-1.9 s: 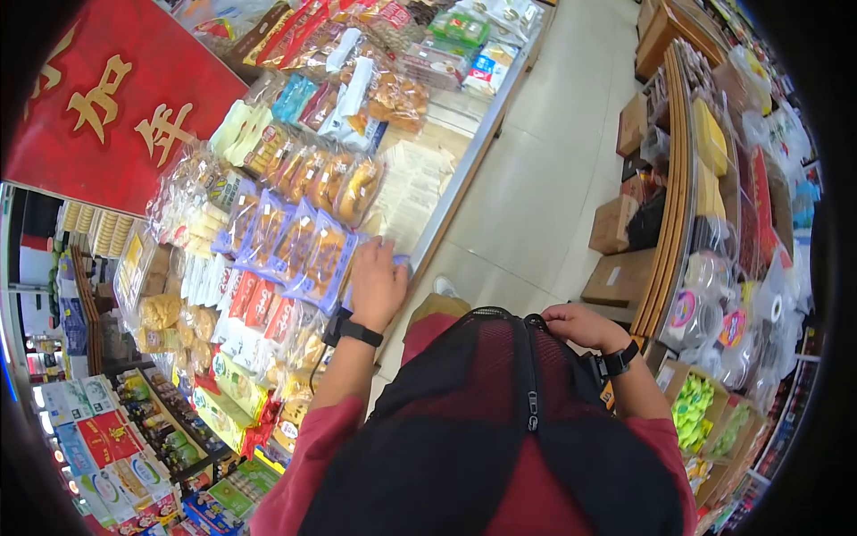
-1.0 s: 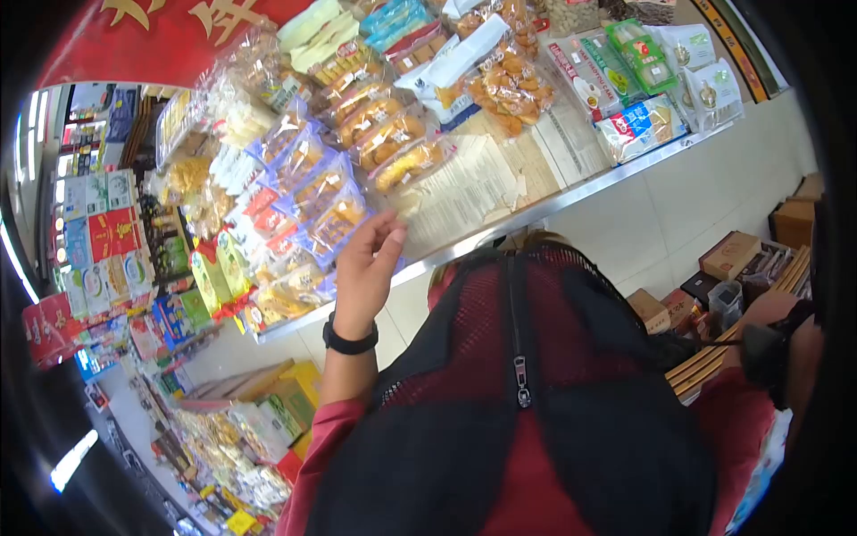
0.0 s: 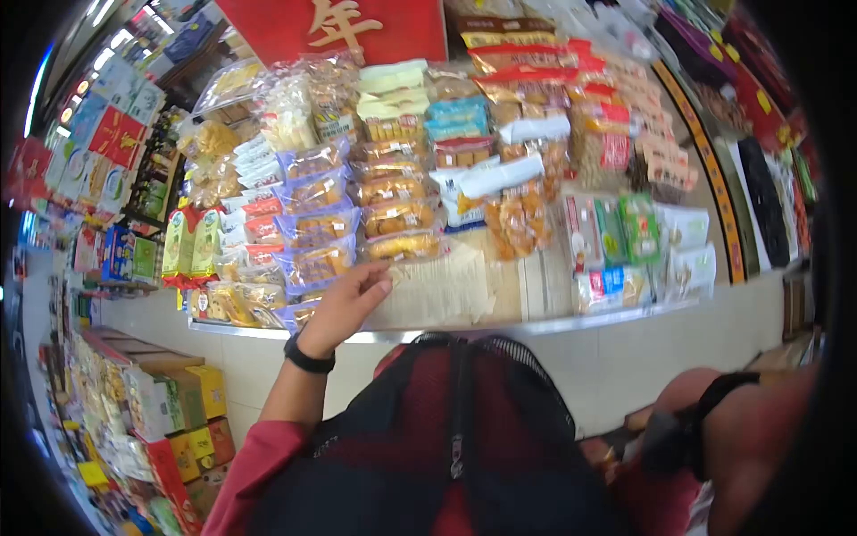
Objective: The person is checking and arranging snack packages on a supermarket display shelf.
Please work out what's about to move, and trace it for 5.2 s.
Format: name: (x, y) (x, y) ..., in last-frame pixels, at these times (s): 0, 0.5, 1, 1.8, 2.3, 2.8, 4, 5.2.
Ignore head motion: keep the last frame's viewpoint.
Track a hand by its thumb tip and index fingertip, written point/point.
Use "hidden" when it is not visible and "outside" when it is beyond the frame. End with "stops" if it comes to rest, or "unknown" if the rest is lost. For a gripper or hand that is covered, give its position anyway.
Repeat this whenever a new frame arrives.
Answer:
clear pack of swirl cakes: (403, 247) (403, 247) (418, 251) (459, 270) (470, 259) (470, 256) (461, 283) hidden
clear pack of golden pastries: (398, 217) (398, 217) (398, 217) (398, 217) (398, 217) (398, 217) (398, 217) (412, 233)
left hand: (392, 283)/(392, 266) (403, 257)/(395, 230) (411, 250)/(403, 229) (445, 276)/(445, 244) (412, 244)/(400, 213) (415, 249)/(420, 248) (426, 284)/(415, 233) (398, 232)/(400, 221)

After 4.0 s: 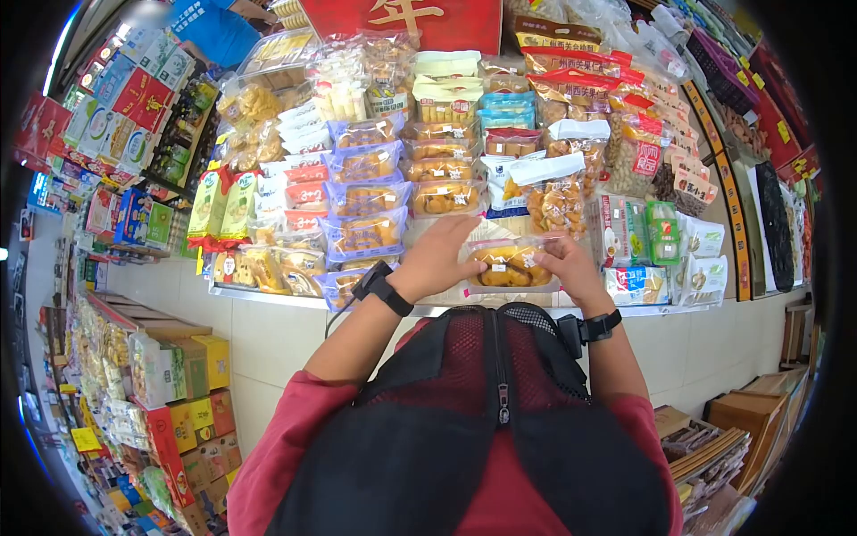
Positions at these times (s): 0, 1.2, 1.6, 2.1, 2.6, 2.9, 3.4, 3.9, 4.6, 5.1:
clear pack of swirl cakes: (512, 265) hidden hidden hidden hidden hidden hidden (486, 285) (471, 284) (476, 287)
clear pack of golden pastries: (446, 198) (458, 217) (458, 219) (458, 223) (463, 235) (466, 233) (469, 243) (471, 260) (461, 253) (464, 238)
left hand: (483, 260)/(480, 211) (448, 212)/(450, 203) (457, 226)/(462, 182) (464, 236)/(470, 198) (468, 246)/(478, 199) (472, 246)/(484, 199) (472, 256)/(483, 206) (486, 280)/(496, 229) (476, 264)/(470, 237) (455, 238)/(459, 219)
right hand: (535, 254)/(535, 238) (547, 284)/(548, 267) (550, 290)/(551, 275) (541, 288)/(542, 273) (539, 287)/(540, 273) (544, 291)/(544, 275) (536, 287)/(539, 268) (510, 276)/(520, 237) (507, 264)/(500, 249) (511, 275)/(513, 249)

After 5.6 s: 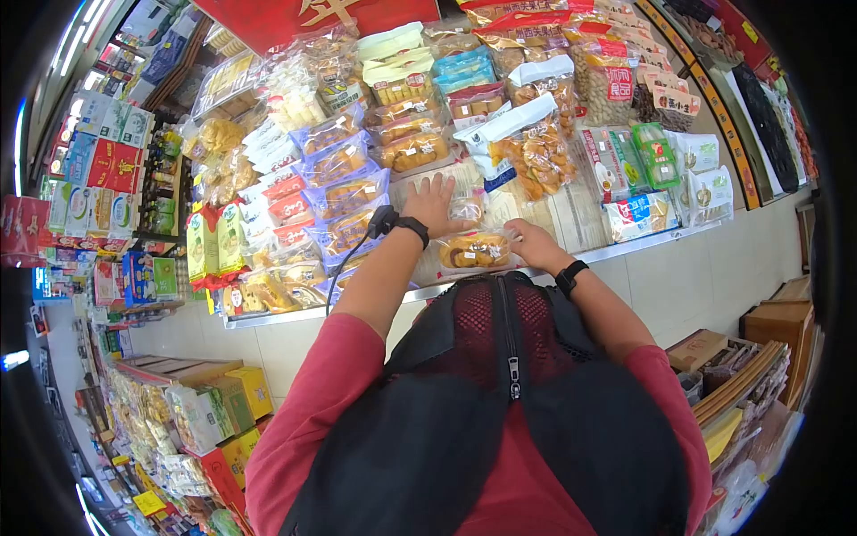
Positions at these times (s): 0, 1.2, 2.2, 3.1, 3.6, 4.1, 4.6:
clear pack of swirl cakes: (474, 251) (478, 252) (477, 231) (431, 199) stops
clear pack of golden pastries: (445, 209) (434, 176) (426, 171) stops
left hand: (457, 212)/(449, 175) (440, 178)/(434, 155) (410, 170)/(410, 158) (397, 220)/(394, 197) (401, 260)/(395, 236) (469, 277)/(471, 251) (534, 147)/(511, 149)
right hand: (511, 241)/(508, 223) (514, 239)/(511, 233) (513, 218)/(510, 217) (458, 179)/(464, 152) (499, 204)/(501, 195) (586, 245)/(588, 235) (612, 245)/(604, 238)

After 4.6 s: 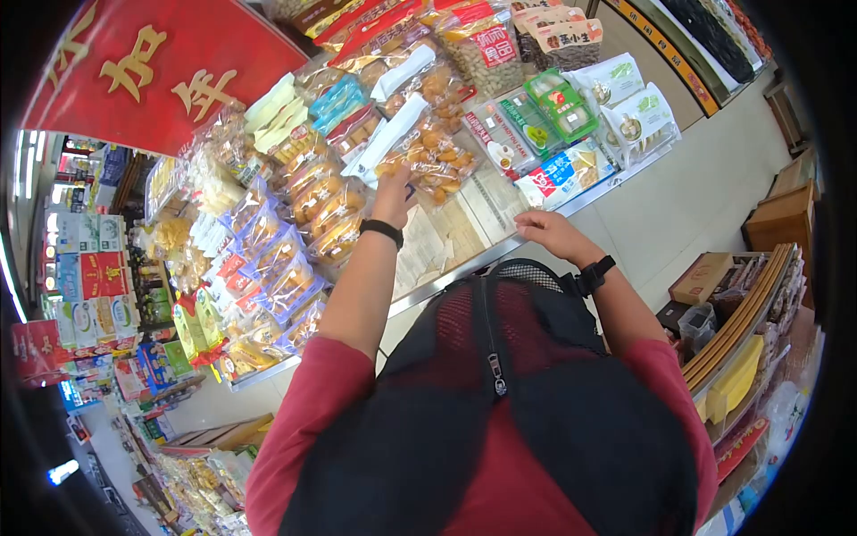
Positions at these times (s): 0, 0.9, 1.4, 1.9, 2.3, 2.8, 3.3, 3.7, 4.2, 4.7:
white-topped clear bag of small cakes: (428, 150) (435, 146) (445, 210) (456, 231) (463, 242) stops
left hand: (407, 159)/(397, 165) (410, 149)/(412, 153) (417, 221)/(422, 221) (418, 251)/(401, 232) (428, 243)/(421, 237) (431, 249)/(427, 241) stops
right hand: (522, 228)/(517, 219) (539, 214)/(530, 206) (516, 211)/(510, 175) (489, 217)/(488, 209) (491, 224)/(482, 214) (510, 204)/(495, 184) (498, 163)/(485, 130) (506, 156)/(492, 123) (503, 157)/(490, 123) (498, 157)/(495, 120)

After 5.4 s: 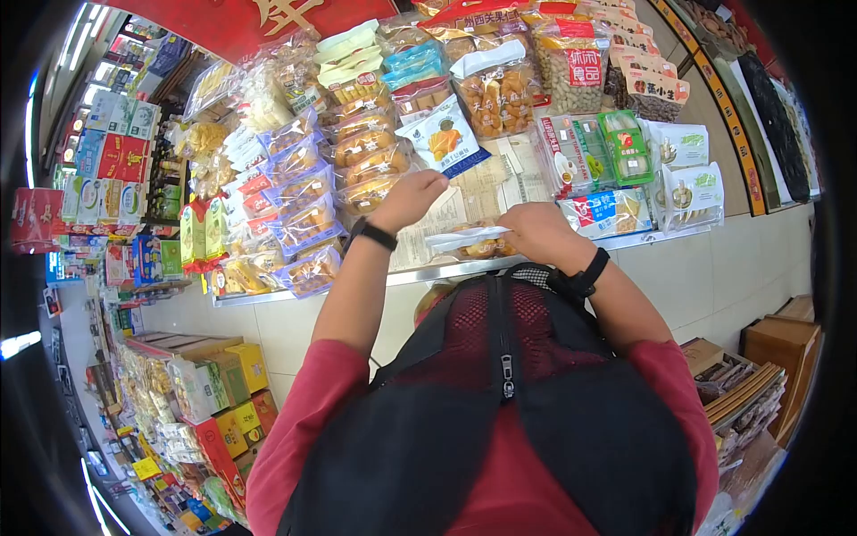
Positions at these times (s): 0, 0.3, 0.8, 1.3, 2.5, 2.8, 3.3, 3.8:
white-topped clear bag of small cakes: (471, 244) (489, 236) (494, 230) (496, 223) (501, 124) (496, 123) stops
white and blue dried mango pouch: (443, 139) (448, 140) (435, 135) (425, 135) stops
left hand: (450, 179)/(447, 179) (471, 188)/(474, 161) (453, 184)/(455, 160) (473, 244)/(479, 212) (471, 118)/(474, 116) (471, 119)/(475, 119) (473, 134)/(474, 136) (480, 145)/(478, 144)
right hand: (509, 232)/(504, 227) (527, 230)/(521, 220) (533, 224)/(524, 215) (527, 214)/(526, 209) (628, 296)/(626, 290) (619, 317)/(614, 316) (612, 315)/(609, 315) (611, 315)/(608, 317)

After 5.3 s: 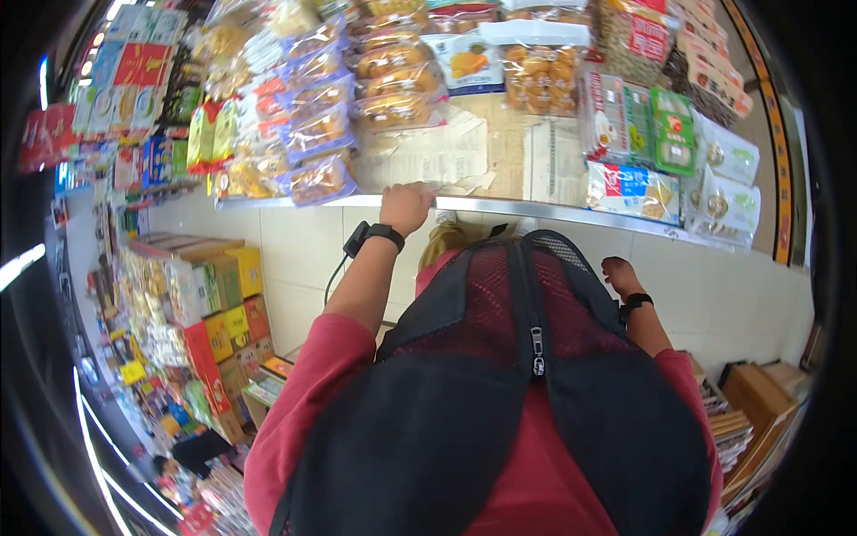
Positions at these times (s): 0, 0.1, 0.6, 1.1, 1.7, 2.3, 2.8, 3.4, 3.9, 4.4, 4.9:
purple-edged bread pack: (319, 180) (319, 180) (293, 177) (284, 182) (281, 183) (294, 179) (275, 184) (244, 194) (255, 192) (259, 187) (261, 186)
left hand: (432, 192)/(425, 189) (432, 191)/(425, 185) (337, 176)/(313, 151) (320, 184)/(308, 160) (284, 176)/(275, 161) (285, 175)/(289, 166) (276, 176)/(279, 172) (260, 169)/(267, 165) (274, 182)/(295, 159) (277, 177)/(295, 158) (281, 173)/(299, 160)
right hand: (604, 262)/(600, 263) (597, 253)/(593, 254) (572, 264)/(574, 271) (517, 253)/(520, 254) (490, 269)/(496, 270) (487, 248)/(492, 250) (444, 214)/(451, 214) (324, 191)/(350, 154) (333, 185)/(354, 157) (346, 172)/(355, 160) (344, 174)/(351, 166)

